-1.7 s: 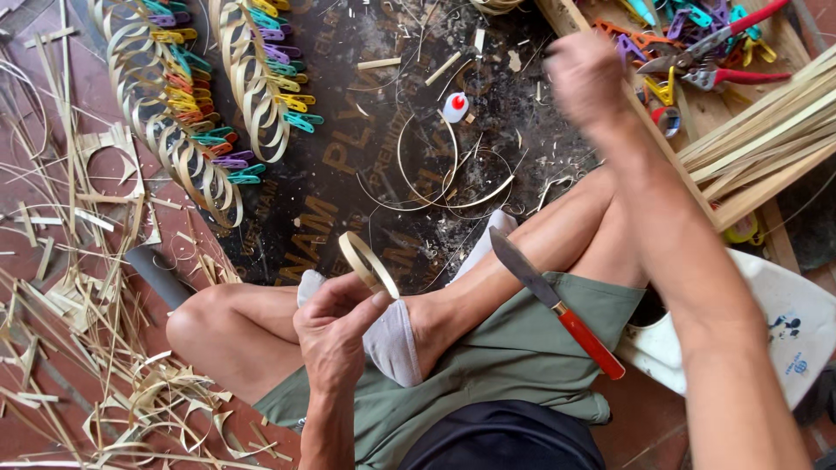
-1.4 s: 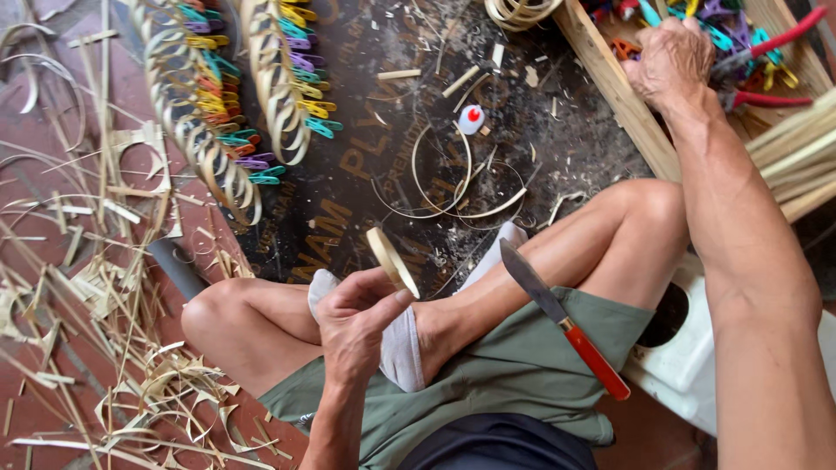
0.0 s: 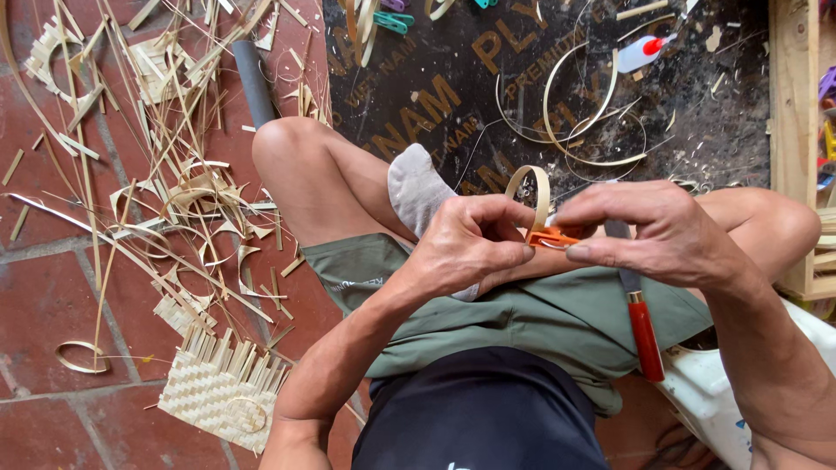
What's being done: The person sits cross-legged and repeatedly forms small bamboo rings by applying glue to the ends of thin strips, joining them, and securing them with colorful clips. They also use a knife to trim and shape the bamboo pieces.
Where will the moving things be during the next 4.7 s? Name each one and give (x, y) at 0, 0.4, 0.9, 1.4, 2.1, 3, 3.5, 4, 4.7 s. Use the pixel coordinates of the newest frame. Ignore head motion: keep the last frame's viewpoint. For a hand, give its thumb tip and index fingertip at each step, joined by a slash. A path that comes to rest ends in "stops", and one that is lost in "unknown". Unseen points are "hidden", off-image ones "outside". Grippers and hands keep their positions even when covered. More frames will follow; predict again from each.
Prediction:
bamboo strip ring: (528, 202) (530, 274) (539, 308) (526, 262) (507, 248) (469, 120) (451, 17) stops
orange plastic clip: (551, 238) (566, 228) (545, 243) (508, 200) (493, 182) (473, 93) (478, 5) stops
curved bamboo strip: (551, 131) (551, 131) (551, 131) (551, 131) (551, 131) (551, 131) (551, 131) (565, 120) (562, 233)
left hand: (526, 251)/(537, 230) (521, 255)/(538, 213) (536, 276)/(539, 252) (501, 242)/(508, 207) (496, 223)/(495, 190) (448, 129)/(439, 103) (429, 150)/(428, 130) (431, 140)/(432, 124) (457, 156)/(470, 140)
right hand: (583, 250)/(565, 223) (578, 205)/(558, 221) (534, 211)/(523, 243) (536, 237)/(539, 225) (523, 218)/(529, 212) (494, 121)/(492, 113) (493, 22)/(495, 20) (546, 123)/(556, 126) (575, 251)/(573, 236)

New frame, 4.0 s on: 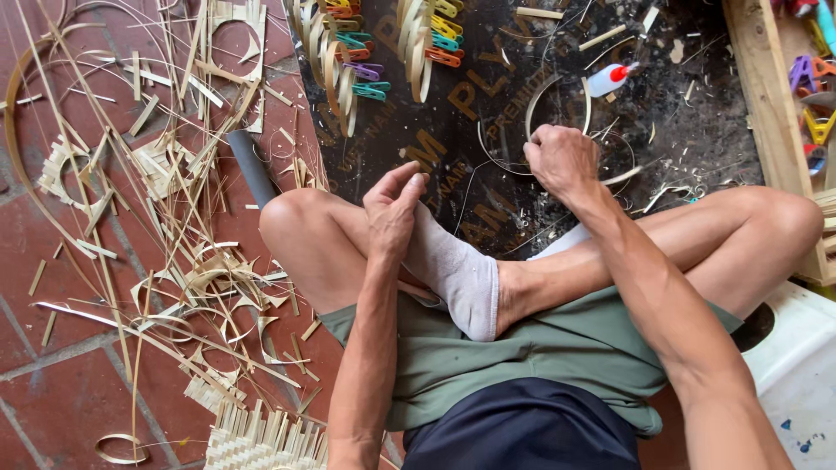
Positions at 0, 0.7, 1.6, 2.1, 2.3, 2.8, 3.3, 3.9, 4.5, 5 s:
curved bamboo strip: (542, 141) (551, 260) (464, 270) (460, 272) (462, 274) (471, 268) (480, 270) (478, 262) (472, 258) (459, 269)
left hand: (419, 178)/(418, 163) (445, 192)/(456, 174) (427, 274)/(432, 264) (446, 288)/(450, 279) (450, 290)/(452, 281) (453, 290)/(450, 278) (479, 302)/(472, 286) (493, 313)/(485, 301) (472, 306)/(464, 291) (462, 315)/(458, 293)
right hand: (526, 144)/(537, 145) (571, 271)/(566, 256) (504, 256)/(491, 249) (490, 270)/(478, 261) (494, 274)/(479, 266) (517, 257)/(522, 248) (506, 291)/(526, 277) (513, 295)/(530, 279) (478, 289)/(493, 280) (464, 300)/(477, 287)

